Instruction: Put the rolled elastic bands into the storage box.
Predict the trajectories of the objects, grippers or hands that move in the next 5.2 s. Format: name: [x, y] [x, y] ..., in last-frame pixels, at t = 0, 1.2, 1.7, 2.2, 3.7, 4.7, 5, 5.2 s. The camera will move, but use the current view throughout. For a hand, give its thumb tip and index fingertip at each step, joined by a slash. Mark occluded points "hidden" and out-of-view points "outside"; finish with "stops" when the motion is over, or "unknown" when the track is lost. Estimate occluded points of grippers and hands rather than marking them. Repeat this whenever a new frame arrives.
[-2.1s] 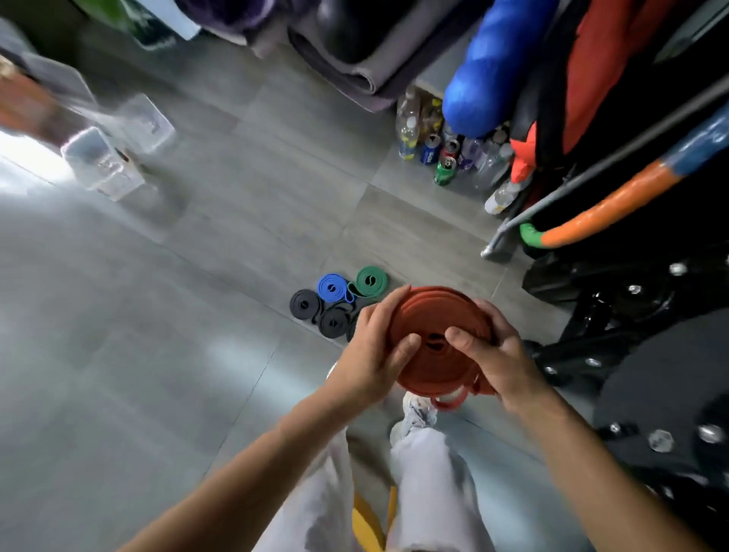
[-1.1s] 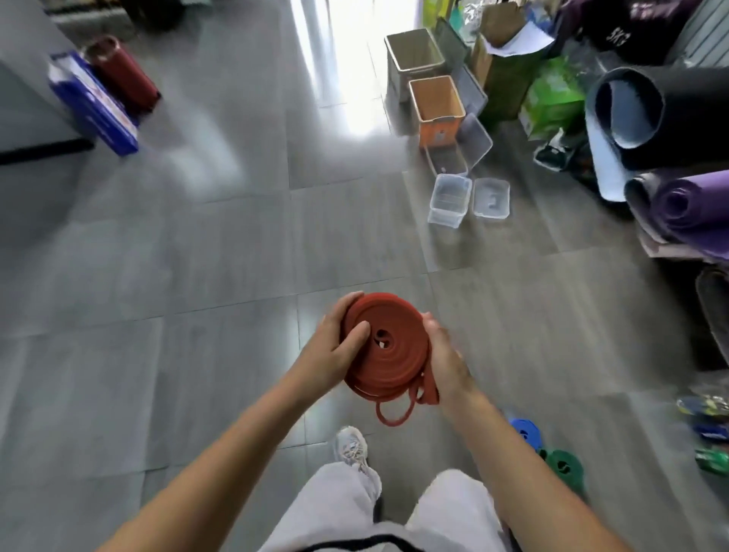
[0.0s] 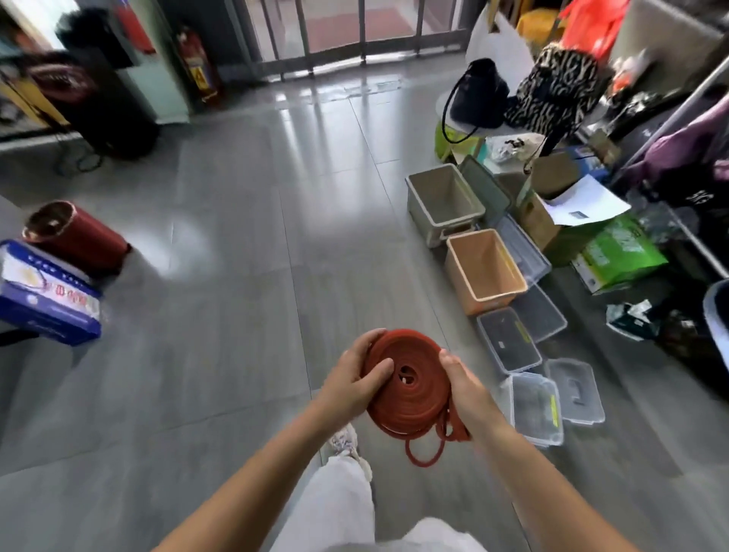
red rolled elastic bands: [407, 381] [405, 95] [425, 138] [435, 189] [435, 199] hidden hidden hidden
left hand: [392, 365]/[391, 334] [405, 78]/[413, 76] [427, 130]/[427, 134] [439, 177]/[439, 182] [439, 191]/[441, 190] [420, 94]/[427, 103] [401, 153]/[407, 165] [395, 180]/[401, 192]
right hand: [438, 354]/[417, 354] [423, 100]/[420, 105] [433, 136]/[429, 144] [442, 188]/[439, 198] [438, 205]/[447, 214] [336, 127]/[337, 148] [300, 172]/[296, 194] [314, 212]/[313, 237]

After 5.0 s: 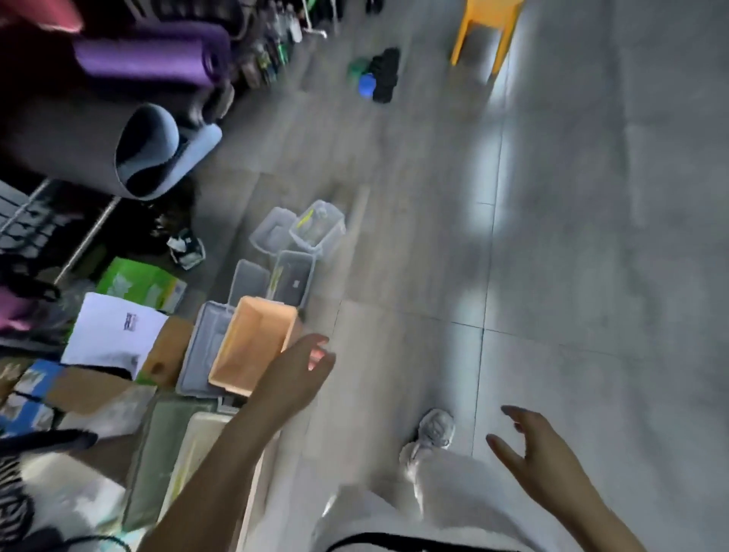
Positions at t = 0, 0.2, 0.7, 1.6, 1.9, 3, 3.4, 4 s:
left hand: [329, 351]/[330, 337] [363, 319]/[360, 310] [382, 84]/[381, 87] outside outside outside/[381, 2] [381, 51]/[380, 57] [396, 55]/[396, 61]
right hand: [487, 440]/[500, 409] [497, 309]/[503, 288] [495, 136]/[501, 134] outside outside outside [381, 43]/[376, 49] [387, 61]/[375, 65]

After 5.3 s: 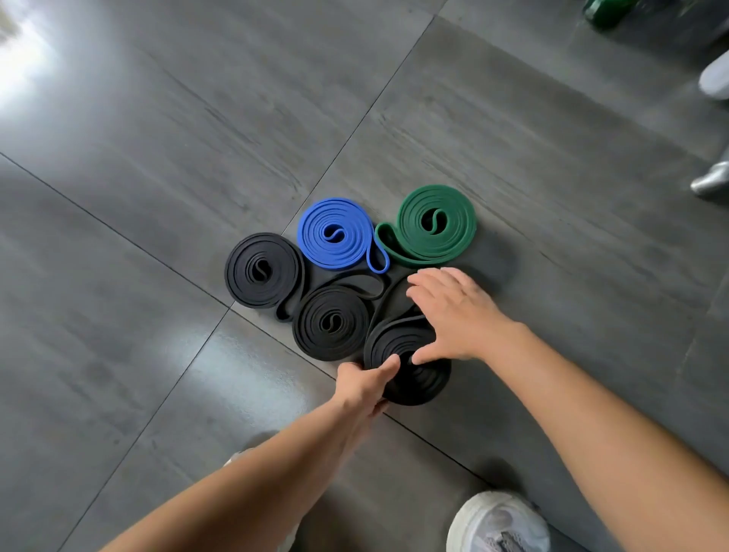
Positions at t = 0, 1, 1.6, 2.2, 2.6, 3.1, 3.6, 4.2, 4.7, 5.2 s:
black rolled elastic band: [408, 362] [409, 363] [409, 359] [379, 403] [318, 344] [319, 348] [319, 349] [319, 348] [283, 330] [260, 263]
left hand: [399, 356]/[387, 363] [399, 354]/[379, 358] [394, 362]/[370, 346] [361, 404]/[353, 387] [296, 342]/[290, 322] [301, 344]/[301, 345] [298, 345]/[300, 343] [299, 346]/[303, 337] [255, 318]/[260, 290] [234, 239]/[235, 240]
right hand: [407, 359]/[406, 290] [408, 364]/[398, 285] [403, 357]/[410, 315] [371, 396]/[388, 357] [311, 338]/[339, 301] [306, 353]/[319, 290] [308, 354]/[341, 303] [308, 353]/[341, 311] [279, 339]/[309, 318] [242, 263]/[307, 258]

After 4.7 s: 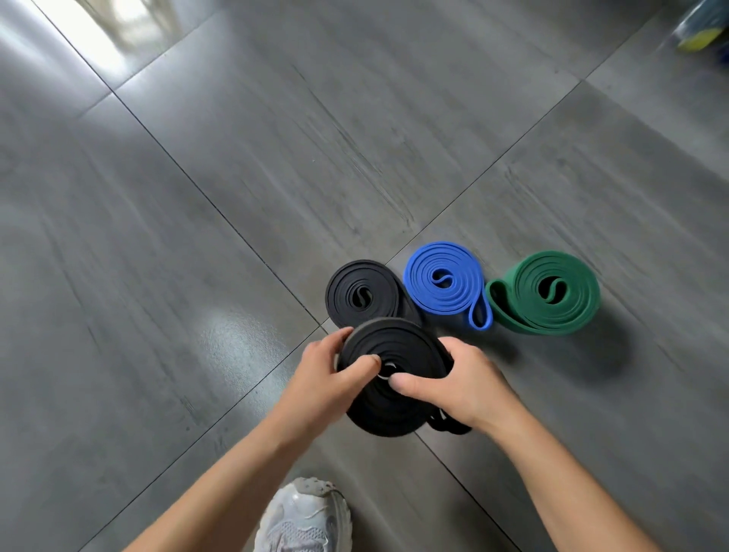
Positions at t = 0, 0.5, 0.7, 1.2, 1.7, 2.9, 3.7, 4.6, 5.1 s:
black rolled elastic band: [392, 373] [364, 293] [367, 294] [387, 326] [478, 413] hidden hidden hidden outside
left hand: [377, 358]/[393, 334] [357, 268]/[343, 263] [361, 273]/[358, 284] [384, 306]/[366, 286] [497, 397]/[459, 316] unknown
right hand: [394, 385]/[413, 364] [354, 291]/[406, 295] [364, 290]/[418, 304] [381, 335]/[401, 312] [528, 433]/[500, 360] unknown

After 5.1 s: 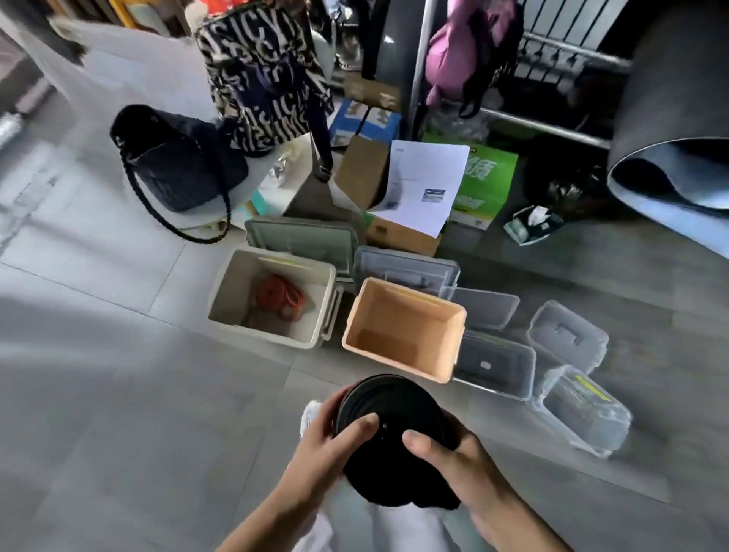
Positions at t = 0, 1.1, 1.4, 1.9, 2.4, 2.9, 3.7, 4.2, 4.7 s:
black rolled elastic band: [390, 440] [383, 317] stops
left hand: [376, 424]/[376, 395] [380, 308]/[374, 314] [380, 313]/[373, 323] [375, 317]/[374, 320] [390, 324]/[384, 326] outside outside unknown
right hand: [404, 449]/[397, 416] [385, 312]/[398, 314] [387, 315]/[412, 310] [417, 335]/[427, 325] [432, 427]/[444, 412] outside unknown

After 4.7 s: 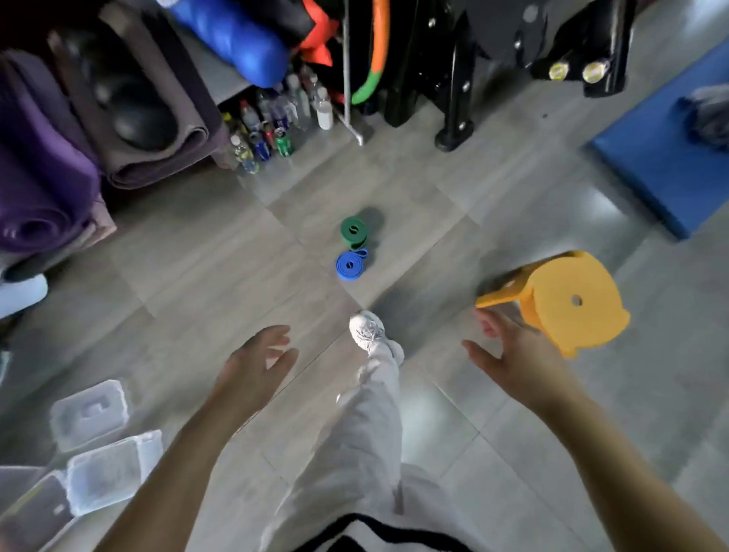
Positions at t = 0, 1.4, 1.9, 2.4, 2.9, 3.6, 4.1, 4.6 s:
blue rolled elastic band: [350, 265] [350, 265] [346, 270] [327, 258] [296, 327] outside outside outside
green rolled elastic band: [353, 231] [353, 231] [354, 232] [351, 211] [311, 227] [132, 481] outside outside
left hand: [294, 349]/[291, 329] [364, 267]/[334, 257] [359, 273]/[335, 265] [346, 257]/[310, 252] [320, 310]/[269, 333] outside outside outside
right hand: [468, 347]/[480, 315] [369, 240]/[337, 223] [368, 240]/[344, 225] [364, 227]/[344, 197] [336, 243]/[296, 212] [157, 515]/[121, 452] outside outside

